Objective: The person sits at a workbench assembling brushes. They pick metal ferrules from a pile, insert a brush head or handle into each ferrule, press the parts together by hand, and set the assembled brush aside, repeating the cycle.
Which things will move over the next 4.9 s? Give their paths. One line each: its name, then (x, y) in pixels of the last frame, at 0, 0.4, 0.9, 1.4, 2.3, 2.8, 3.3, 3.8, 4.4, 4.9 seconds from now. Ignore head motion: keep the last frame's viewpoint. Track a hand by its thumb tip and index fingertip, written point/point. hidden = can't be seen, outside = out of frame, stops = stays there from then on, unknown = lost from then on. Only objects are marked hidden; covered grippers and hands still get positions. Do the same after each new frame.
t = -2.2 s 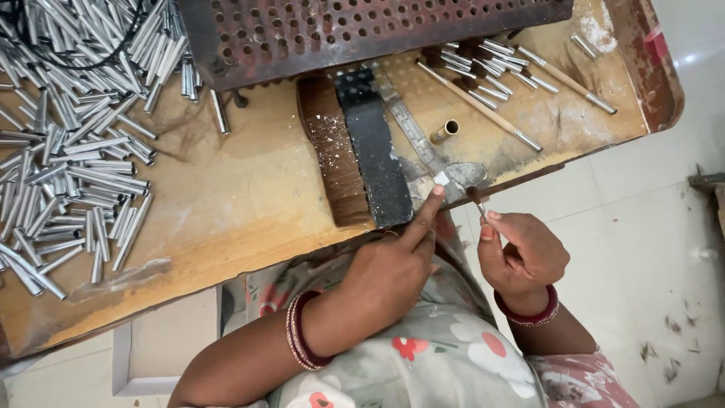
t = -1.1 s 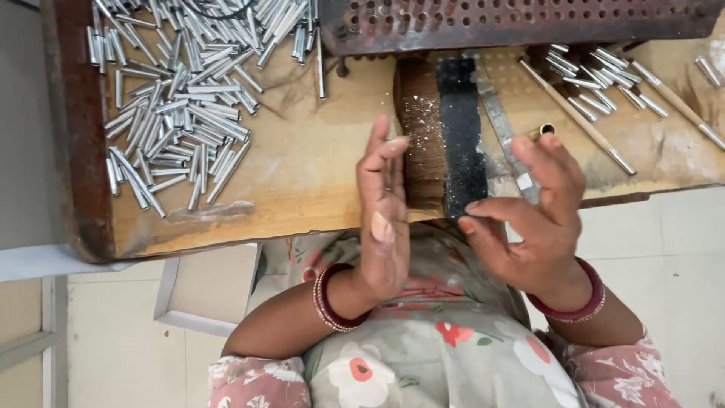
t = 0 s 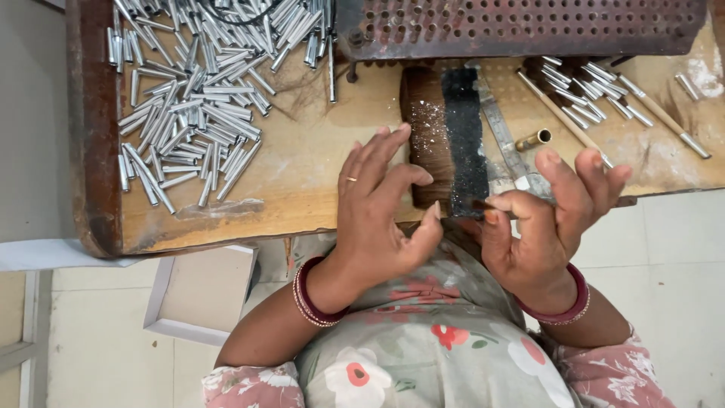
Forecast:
tuft of brown bristles: (480, 205) (502, 216) (559, 139) (559, 149) hidden hidden hidden (543, 209) (521, 226) (561, 200)
left hand: (431, 210)/(424, 188) (502, 227)/(495, 232) (546, 168)/(556, 75) (538, 158)/(580, 85) (374, 150)/(359, 136) (380, 150)/(364, 134) (388, 152)/(373, 137) (526, 209)/(525, 202) (517, 224)/(515, 234) (269, 59)/(275, 50)
right hand: (493, 207)/(497, 202) (499, 234)/(513, 216) (581, 138)/(577, 140) (565, 148)/(566, 138) (521, 154)/(544, 147) (515, 150)/(539, 142) (538, 132)/(549, 135) (580, 216)/(563, 208) (506, 230)/(523, 216) (582, 199)/(580, 196)

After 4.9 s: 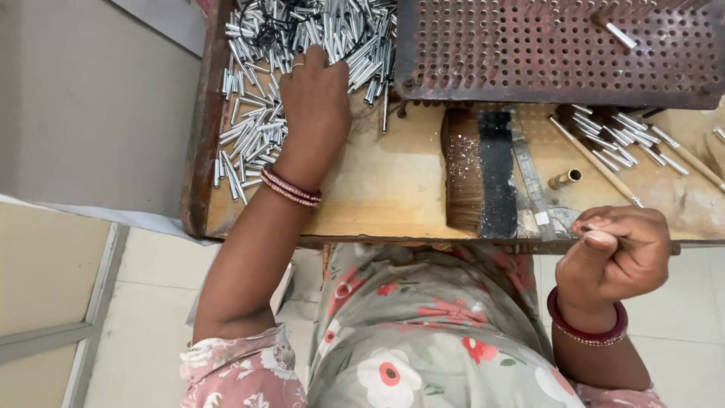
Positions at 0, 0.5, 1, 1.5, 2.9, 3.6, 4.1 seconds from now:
wooden rod with metal tips: (595, 162) (595, 162) (595, 162) (595, 162) (595, 162) (529, 235) (599, 180)
tuft of brown bristles: (585, 229) (567, 231) (544, 243) (538, 253) hidden hidden hidden
silver metal ferrule: hidden hidden (527, 239) (524, 248) (497, 218) (460, 193) (469, 203)
left hand: (334, 91)/(339, 84) (418, 152)/(449, 123) (513, 242)/(517, 228) (507, 245)/(507, 235) (495, 232)/(500, 218) (455, 198)/(456, 187) (466, 209)/(468, 196)
right hand: (604, 227)/(606, 227) (582, 232)/(584, 227) (571, 247)/(560, 240) (552, 254)/(551, 245) (591, 203)/(599, 190) (560, 254)/(573, 250) (611, 204)/(620, 201)

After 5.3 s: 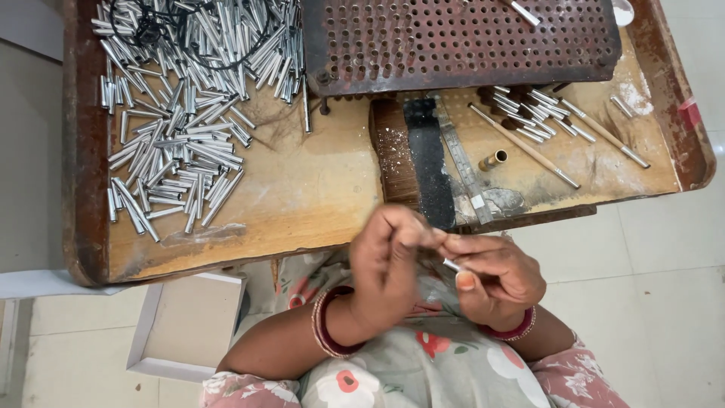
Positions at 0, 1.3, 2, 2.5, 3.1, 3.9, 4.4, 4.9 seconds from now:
silver metal ferrule: (453, 265) (465, 260) (465, 259) (536, 229) (507, 231) hidden hidden hidden
left hand: (417, 235)/(423, 238) (441, 253)/(451, 235) (446, 251)/(449, 234) (488, 295)/(481, 251) (483, 287)/(481, 237) (358, 242)/(368, 172) (360, 200)/(343, 169) (399, 208)/(393, 190)
right hand: (456, 275)/(462, 261) (463, 267)/(475, 255) (457, 271)/(471, 259) (526, 240)/(543, 233) (517, 240)/(515, 232) (447, 224)/(456, 212) (404, 197)/(406, 185) (409, 194)/(417, 191)

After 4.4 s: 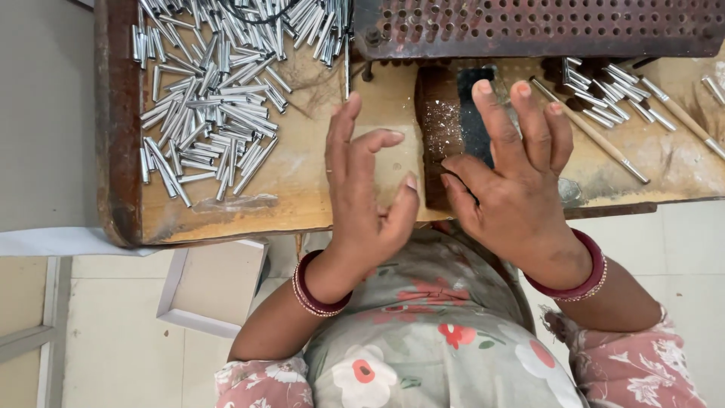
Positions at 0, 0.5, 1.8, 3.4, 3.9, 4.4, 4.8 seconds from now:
brass cylindrical cup: (556, 147) (556, 147) (556, 147) (556, 147) (559, 140) (563, 134) (566, 128)
tuft of brown bristles: hidden (440, 173) (518, 212) hidden hidden hidden hidden
left hand: (403, 176)/(389, 140) (440, 188)/(436, 168) (489, 206)/(483, 217) (568, 163)/(622, 70) (413, 149)/(397, 138) (440, 130)/(424, 125) (411, 141)/(398, 128)
right hand: (447, 176)/(451, 164) (452, 173)/(461, 171) (546, 218)/(586, 178) (539, 204)/(604, 130) (563, 152)/(577, 138) unknown

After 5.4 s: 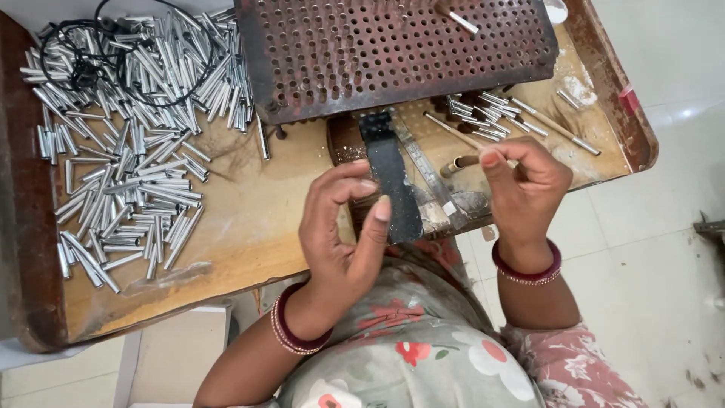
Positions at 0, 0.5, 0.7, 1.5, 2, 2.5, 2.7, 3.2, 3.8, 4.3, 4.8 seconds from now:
wooden rod with metal tips: (471, 142) (471, 142) (471, 142) (471, 142) (471, 142) (471, 142) (471, 142) (471, 142) (471, 142) (478, 159) (419, 235)
tuft of brown bristles: (468, 161) (457, 217) (460, 227) (483, 205) (448, 223) (442, 245) (440, 248) (442, 247) (434, 263) hidden hidden
silver metal ferrule: hidden hidden hidden hidden (399, 219) (425, 248) (424, 250) (419, 250) (422, 263) (356, 215) (351, 211)
left hand: (380, 199)/(365, 185) (445, 213)/(445, 220) (442, 220)/(444, 229) (201, 157)/(194, 148) (374, 227)/(382, 201) (408, 249)/(411, 237) (405, 251)/(410, 239) (403, 250)/(404, 243) (416, 265)/(418, 251) (360, 223)/(357, 214) (351, 217)/(351, 206)
right hand: (486, 154)/(486, 154) (478, 221)/(467, 211) (451, 239)/(454, 207) (492, 206)/(499, 197) (461, 223)/(460, 214) (455, 245)/(452, 235) (439, 249)/(449, 236) (455, 263)/(461, 226) (442, 278)/(448, 239) (495, 173)/(505, 171) (453, 240)/(464, 235)

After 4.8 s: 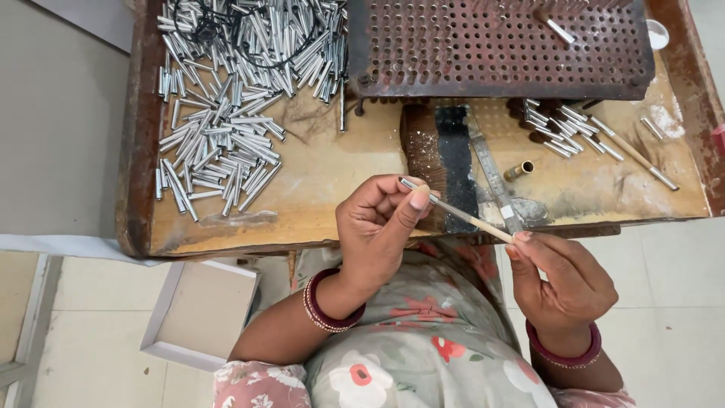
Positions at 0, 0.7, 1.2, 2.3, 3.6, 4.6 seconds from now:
wooden rod with metal tips: (481, 224) (543, 173) stops
silver metal ferrule: (417, 190) (505, 241) (492, 246) (549, 233) (490, 118) (490, 118)
left hand: (417, 195)/(417, 186) (489, 263)/(483, 246) (459, 238)/(461, 242) (492, 283)/(489, 259) (391, 239)/(393, 178) (367, 192)/(341, 158)
right hand: (511, 238)/(524, 235) (485, 261)/(495, 246) (480, 271)/(489, 256) (527, 261)/(543, 255) (473, 228)/(484, 217) (426, 221)/(420, 154)

